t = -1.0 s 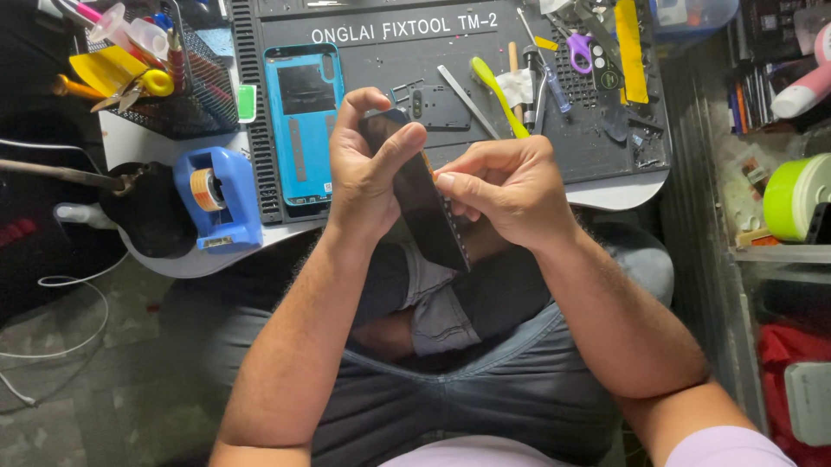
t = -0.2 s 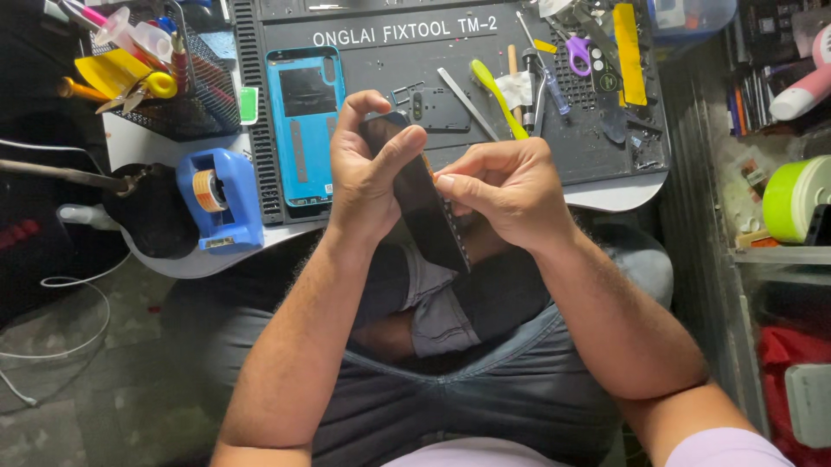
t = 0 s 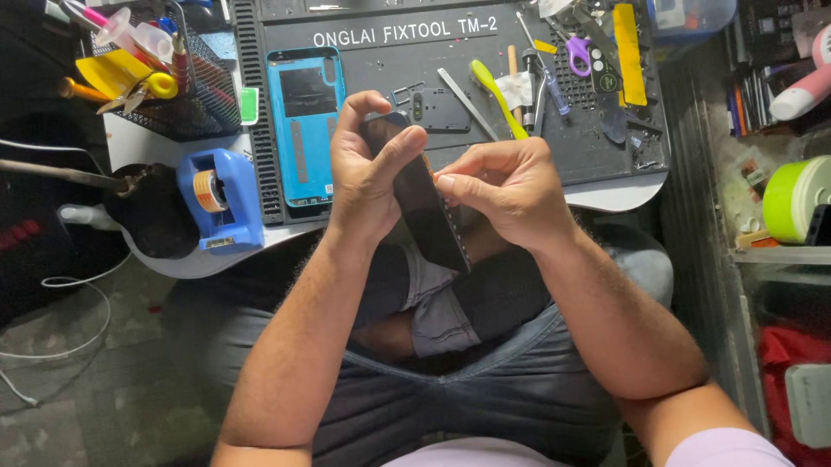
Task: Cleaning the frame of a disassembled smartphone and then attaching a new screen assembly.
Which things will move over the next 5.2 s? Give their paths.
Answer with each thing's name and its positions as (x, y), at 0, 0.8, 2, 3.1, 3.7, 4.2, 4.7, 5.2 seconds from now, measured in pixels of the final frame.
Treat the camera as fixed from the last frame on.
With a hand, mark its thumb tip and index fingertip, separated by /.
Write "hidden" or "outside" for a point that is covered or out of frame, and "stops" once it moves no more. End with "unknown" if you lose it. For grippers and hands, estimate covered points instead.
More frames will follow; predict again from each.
black smartphone: (418, 193) (418, 195) (419, 194) (419, 194) (423, 185) (420, 163) stops
left hand: (421, 139)/(387, 111) (419, 137)/(386, 112) (419, 139)/(386, 111) (421, 140)/(387, 112) (422, 126)/(390, 111) (358, 99)/(386, 85) stops
right hand: (442, 180)/(439, 181) (442, 180)/(441, 181) (440, 179)/(440, 180) (441, 180)/(440, 180) (443, 176)/(437, 167) (451, 141)/(449, 139) stops

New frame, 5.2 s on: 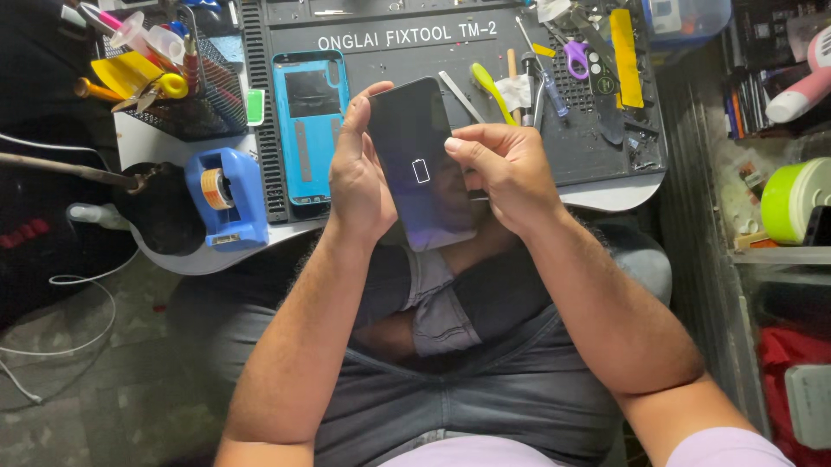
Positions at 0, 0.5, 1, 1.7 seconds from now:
black smartphone: (421, 165) (422, 162) (407, 146) (393, 134)
left hand: (364, 102)/(390, 89) (366, 102)/(397, 90) (369, 112)/(408, 81) (345, 108)/(413, 89)
right hand: (449, 144)/(448, 142) (452, 141)/(448, 138) (452, 136)/(443, 122) (362, 258)/(375, 157)

